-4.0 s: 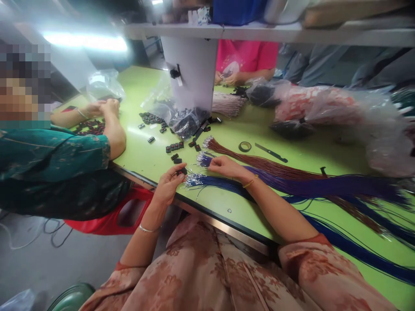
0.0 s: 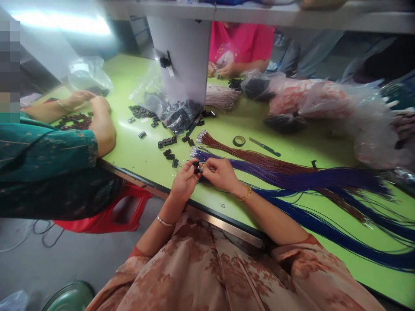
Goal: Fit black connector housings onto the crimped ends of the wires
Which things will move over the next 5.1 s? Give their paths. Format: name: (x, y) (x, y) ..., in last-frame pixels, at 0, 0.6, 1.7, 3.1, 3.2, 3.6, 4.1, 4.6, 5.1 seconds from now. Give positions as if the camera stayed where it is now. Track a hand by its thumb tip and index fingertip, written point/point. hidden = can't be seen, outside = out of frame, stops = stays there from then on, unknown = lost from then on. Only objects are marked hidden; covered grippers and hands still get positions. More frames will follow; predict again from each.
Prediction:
black connector housing: (196, 168) (198, 169) (200, 165) (202, 163) (202, 164) (200, 162) (200, 163) (201, 164) (205, 164)
purple crimped wire: (202, 166) (202, 168) (204, 166) (212, 166) (213, 166) hidden hidden hidden hidden
brown crimped wire: hidden hidden hidden (211, 141) (204, 140) (206, 155) (206, 161) (206, 161) (208, 164)
left hand: (196, 166)/(196, 161) (199, 167)/(197, 162) (201, 164)/(199, 159) (203, 162)/(202, 159) (203, 162)/(202, 159) (201, 162)/(200, 157) (200, 162)/(200, 157) (201, 161)/(201, 157) (205, 163)/(204, 159)
right hand: (202, 168)/(207, 174) (202, 169)/(206, 175) (205, 165)/(209, 172) (213, 144)/(213, 145) (208, 143)/(207, 145) (208, 154)/(209, 157) (208, 161)/(213, 167) (208, 162)/(212, 167) (209, 165)/(211, 169)

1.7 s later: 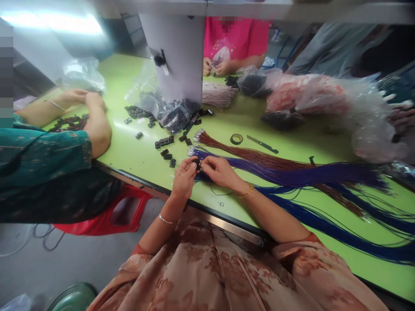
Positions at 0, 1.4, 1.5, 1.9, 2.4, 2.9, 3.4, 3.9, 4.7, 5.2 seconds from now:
black connector housing: (197, 164) (199, 162) (200, 163) (197, 161) (197, 162) (198, 163) (202, 164) (210, 170) (234, 200) (252, 221)
blue crimped wire: (214, 191) (214, 191) (214, 191) (215, 191) (214, 192) (214, 192) (216, 196) (223, 204) (225, 197) (224, 210)
purple crimped wire: (201, 165) (210, 165) (210, 165) hidden hidden hidden hidden (227, 186) (229, 195) (231, 201)
brown crimped wire: hidden (208, 140) (201, 139) (203, 154) (203, 160) (204, 161) (205, 163) (214, 168) hidden hidden
left hand: (198, 164)/(196, 159) (200, 161)/(199, 158) (200, 162)/(199, 158) (198, 161)/(197, 157) (197, 161)/(197, 156) (198, 161)/(198, 157) (203, 162)/(201, 158) (209, 171)/(208, 165) (259, 234)/(267, 229) (177, 168)/(178, 162)
right hand: (202, 164)/(206, 171) (210, 143)/(210, 144) (205, 142)/(204, 144) (205, 153)/(206, 157) (205, 160)/(210, 166) (205, 161)/(210, 166) (206, 164)/(209, 168) (211, 163)/(212, 168) (209, 165)/(207, 167) (207, 165)/(205, 166)

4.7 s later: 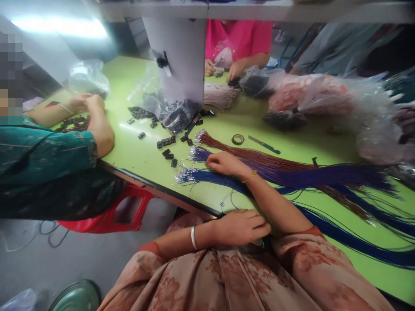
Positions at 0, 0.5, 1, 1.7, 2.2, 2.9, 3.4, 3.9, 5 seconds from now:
black connector housing: (234, 200) (251, 222) stops
black connector housing: (174, 162) (173, 162) (163, 161) (194, 166) (194, 167) (195, 167) (195, 167) (196, 167) (199, 167)
blue crimped wire: (226, 197) (223, 209) stops
blue crimped wire: hidden hidden (200, 166) (200, 167) (199, 169) (206, 173) stops
left hand: (259, 235)/(268, 230) (178, 168)/(179, 162) (165, 165)/(167, 156) (195, 167)/(194, 160) (196, 169)/(195, 161) (198, 169)/(195, 163) stops
right hand: (210, 165)/(208, 167) (207, 165)/(205, 167) (203, 165)/(201, 166) (202, 168)/(205, 172) (202, 171)/(206, 174) (207, 157)/(207, 160) (209, 154)/(210, 156) (208, 153)/(207, 153) (200, 150)/(202, 148)

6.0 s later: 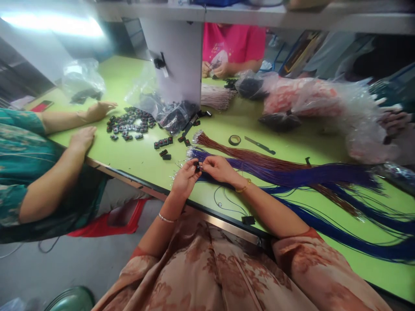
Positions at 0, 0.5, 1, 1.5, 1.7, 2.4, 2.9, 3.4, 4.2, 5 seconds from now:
black connector housing: (197, 167) (198, 167) (198, 167) (199, 166) (199, 167) (200, 167) (198, 167) (197, 168) (202, 171) (212, 214)
blue crimped wire: hidden hidden hidden (217, 185) (217, 185) hidden hidden hidden hidden (220, 197)
purple crimped wire: (202, 165) (202, 166) (202, 167) (210, 169) (211, 170) hidden hidden hidden hidden hidden
brown crimped wire: hidden hidden hidden (217, 150) (218, 151) (194, 145) (204, 166) (203, 166) (208, 167) hidden
left hand: (196, 167)/(196, 161) (197, 167)/(196, 162) (200, 167)/(197, 162) (202, 167)/(199, 162) (202, 167)/(199, 163) (201, 168)/(198, 163) (198, 167)/(197, 162) (198, 166)/(197, 162) (208, 175)/(207, 168) (171, 159)/(175, 155)
right hand: (202, 166)/(206, 171) (202, 168)/(207, 173) (204, 168)/(205, 173) (219, 153)/(218, 154) (219, 153)/(218, 155) (195, 146)/(195, 150) (206, 166)/(210, 172) (205, 167)/(208, 172) (210, 162)/(209, 167) (200, 168)/(200, 170)

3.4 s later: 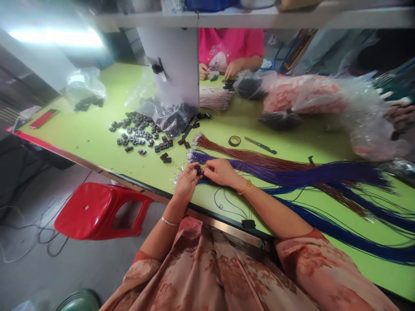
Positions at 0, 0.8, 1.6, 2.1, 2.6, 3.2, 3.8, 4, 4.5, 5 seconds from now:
black connector housing: (198, 170) (202, 174) (210, 217) stops
black connector housing: (167, 161) (167, 161) (169, 161) (173, 164) (189, 171) (194, 176) (192, 174) stops
blue crimped wire: hidden hidden (198, 171) (189, 168) (194, 172) (197, 177) (202, 181) (204, 179) (204, 179) hidden
purple crimped wire: hidden hidden hidden hidden hidden hidden hidden (207, 158) (198, 157) (198, 169)
left hand: (198, 169)/(198, 164) (208, 177)/(207, 170) (171, 162)/(176, 158) (173, 162)/(172, 158) (189, 170)/(190, 165) (194, 173)/(194, 168) (194, 174)/(192, 169) (193, 172)/(192, 168) stops
right hand: (205, 170)/(209, 175) (210, 164)/(209, 170) (201, 170)/(200, 172) (192, 170)/(192, 172) (198, 174)/(198, 174) (197, 177)/(198, 179) (201, 167)/(201, 170) (209, 156)/(209, 158) (200, 157)/(201, 159) (200, 169)/(202, 172)

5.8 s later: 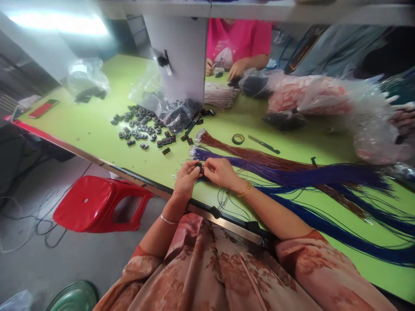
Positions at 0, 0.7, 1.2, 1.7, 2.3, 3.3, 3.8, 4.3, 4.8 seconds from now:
brown crimped wire: hidden hidden (212, 141) (207, 140) (202, 139) (204, 161) (206, 163) hidden hidden
left hand: (201, 167)/(198, 162) (202, 165)/(199, 161) (201, 165)/(199, 161) (201, 165)/(199, 162) (201, 165)/(199, 161) (202, 164)/(199, 160) (206, 165)/(203, 161) (252, 226)/(257, 219) (165, 155)/(168, 151)
right hand: (204, 169)/(206, 173) (207, 156)/(207, 160) (214, 141)/(214, 143) (209, 138)/(209, 140) (203, 142)/(203, 145) (206, 163)/(207, 166) (208, 160)/(209, 164) (203, 168)/(204, 168) (205, 171)/(205, 173)

